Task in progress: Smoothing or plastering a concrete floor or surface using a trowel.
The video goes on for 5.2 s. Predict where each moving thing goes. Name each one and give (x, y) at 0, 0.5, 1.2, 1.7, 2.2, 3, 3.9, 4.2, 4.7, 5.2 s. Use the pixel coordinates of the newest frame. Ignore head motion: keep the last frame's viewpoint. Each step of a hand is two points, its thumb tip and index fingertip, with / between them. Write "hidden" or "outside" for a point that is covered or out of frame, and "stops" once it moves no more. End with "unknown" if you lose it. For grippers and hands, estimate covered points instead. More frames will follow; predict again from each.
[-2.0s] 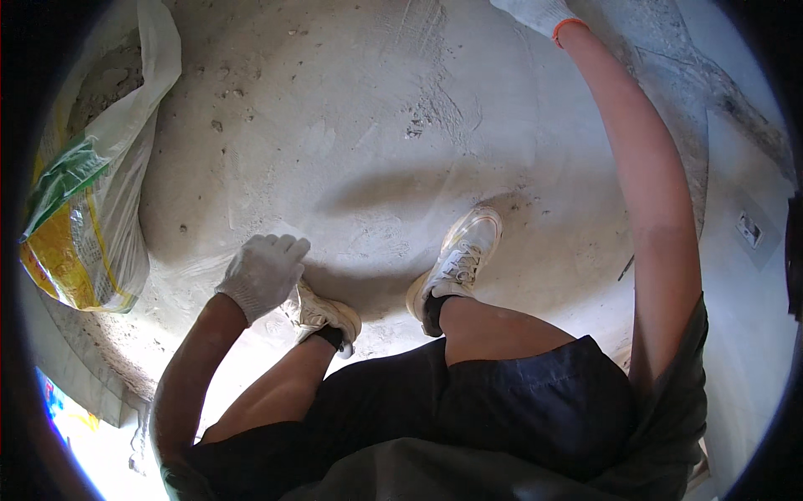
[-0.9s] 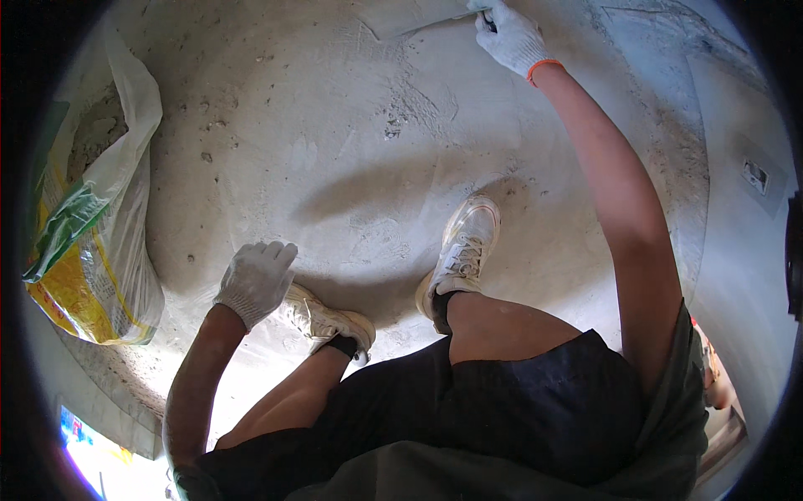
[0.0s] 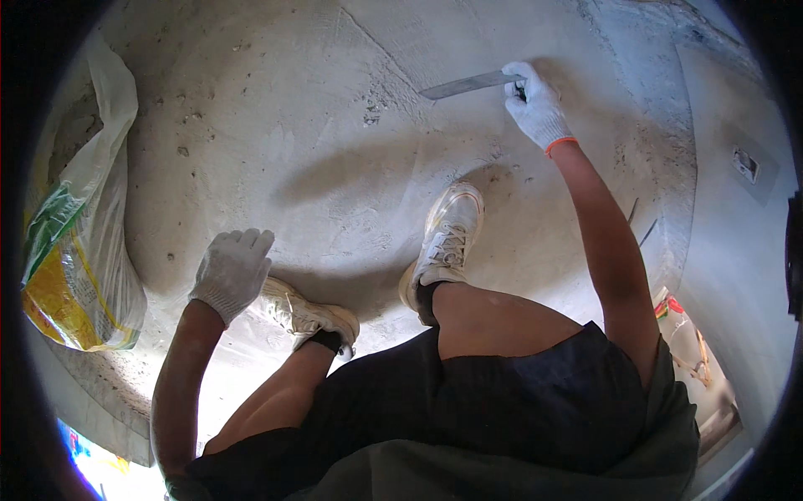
steel plastering trowel: (469, 84) (429, 38) (375, 19) (475, 75) (475, 128) (466, 65) (471, 116) (471, 109) (469, 94) (449, 74)
right hand: (509, 94)/(505, 75) (472, 38)/(466, 19) outside (514, 71)/(510, 57) (517, 138)/(511, 114) (502, 70)/(500, 55) (510, 116)/(509, 103) (509, 111)/(509, 98) (508, 95)/(507, 80) (498, 74)/(495, 58)

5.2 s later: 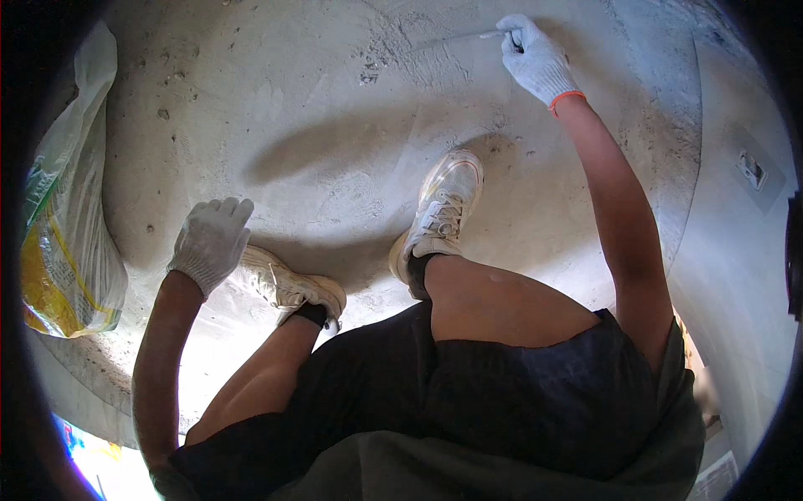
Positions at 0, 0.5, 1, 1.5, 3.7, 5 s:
steel plastering trowel: (454, 39) (428, 6) outside outside (417, 57) outside
right hand: (507, 43)/(505, 27) outside outside outside (455, 73)/(461, 81) (506, 21)/(505, 27)

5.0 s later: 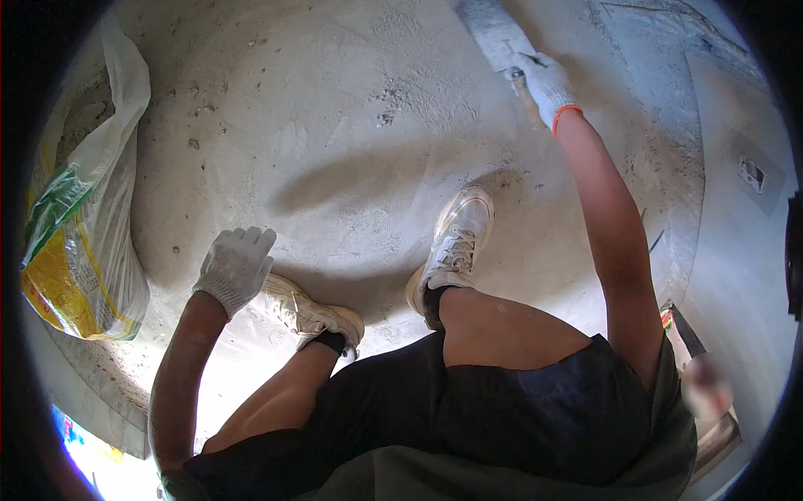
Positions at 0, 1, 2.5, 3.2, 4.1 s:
steel plastering trowel: (497, 35) (478, 60) (479, 78) (573, 54) (597, 69)
right hand: (510, 57)/(510, 63) (497, 84)/(499, 90) (503, 102)/(505, 111) (577, 68)/(576, 71) (595, 83)/(593, 90)

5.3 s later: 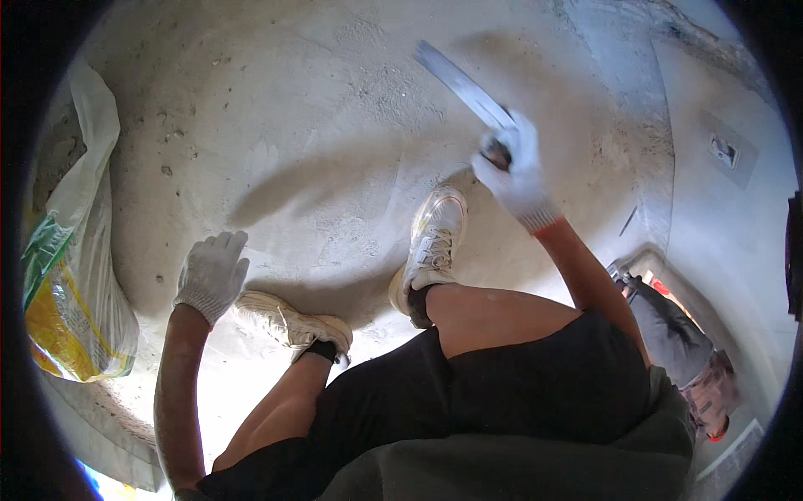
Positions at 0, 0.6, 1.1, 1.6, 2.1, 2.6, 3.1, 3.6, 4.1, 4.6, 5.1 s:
steel plastering trowel: (469, 91) (457, 68) (452, 55) (450, 58) (447, 60) (446, 57) (446, 58) (446, 59) (457, 84) (477, 52) (372, 64)
left hand: (241, 263)/(241, 238) (232, 263)/(231, 235) (235, 264)/(238, 236) (234, 269)/(236, 239) (237, 267)/(237, 238) (235, 269)/(236, 240) (235, 271)/(237, 243) (236, 267)/(239, 241) (236, 272)/(238, 243) (235, 261)/(236, 236) (248, 280)/(249, 256)
right hand: (479, 159)/(502, 114) (453, 131)/(487, 92) (455, 118)/(482, 78) (457, 121)/(481, 79) (452, 122)/(477, 79) (451, 122)/(476, 78) (450, 120)/(476, 79) (451, 120)/(476, 79) (470, 137)/(495, 102) (469, 100)/(498, 65) (407, 125)/(412, 82)

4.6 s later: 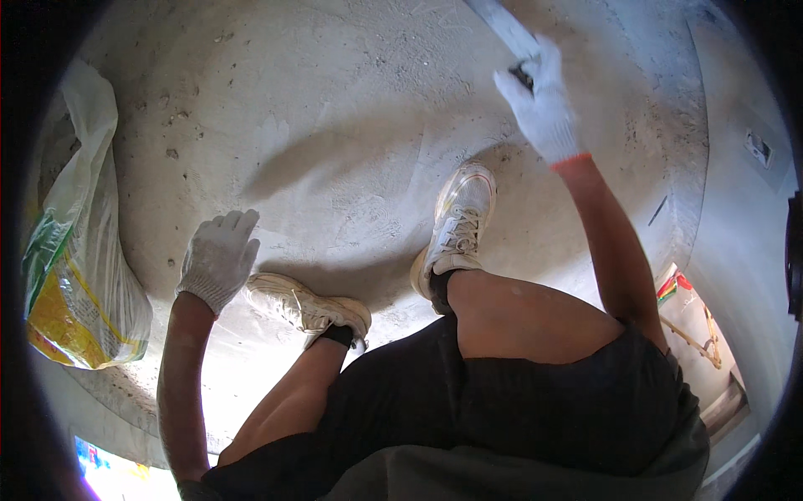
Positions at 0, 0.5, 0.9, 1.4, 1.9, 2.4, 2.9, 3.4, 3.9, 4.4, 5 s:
steel plastering trowel: (504, 25) (392, 37) (428, 38) (422, 35) (417, 33) (548, 124) (597, 65) (594, 103) (572, 73) (534, 72) (523, 65)
left hand: (251, 241)/(252, 216) (265, 260)/(266, 236) (267, 271)/(266, 249) (245, 258)/(245, 232) (243, 246)/(243, 219) (242, 249)/(241, 220) (243, 252)/(239, 216) (239, 241)/(235, 205) (246, 241)/(236, 239) (260, 246)/(245, 253) (261, 244)/(245, 252)
right hand: (497, 75)/(528, 40) (431, 100)/(436, 55) (456, 95)/(468, 54) (458, 73)/(476, 29) (425, 97)/(441, 59) (530, 172)/(558, 153) (557, 94)/(600, 87) (564, 117)/(593, 120) (553, 105)/(569, 98) (521, 113)/(533, 107) (508, 110)/(527, 97)

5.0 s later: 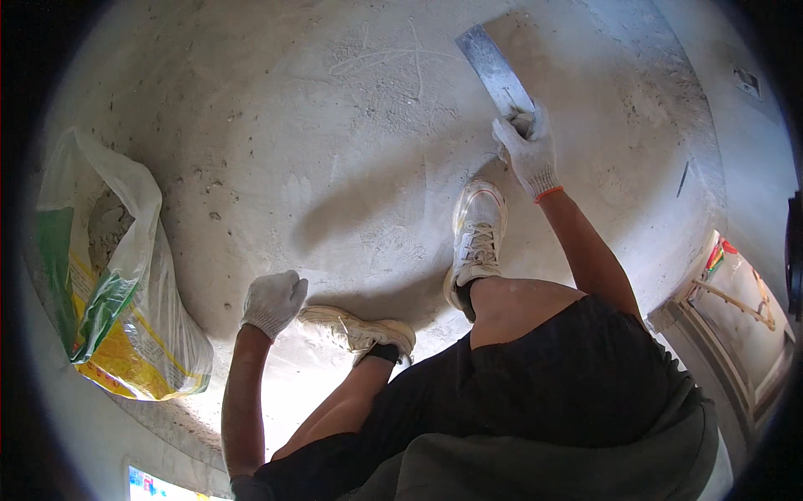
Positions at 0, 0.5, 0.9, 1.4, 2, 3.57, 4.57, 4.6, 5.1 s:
steel plastering trowel: (498, 76) (489, 79) (500, 75) (443, 91) (396, 194) (462, 108) (444, 139) (444, 132) (444, 119)
right hand: (495, 124)/(512, 105) (492, 129)/(511, 105) (502, 117)/(514, 102) (481, 117)/(476, 109) (428, 196)/(421, 181) (501, 112)/(496, 107) (472, 146)/(469, 136) (477, 136)/(473, 128) (477, 122)/(475, 115)

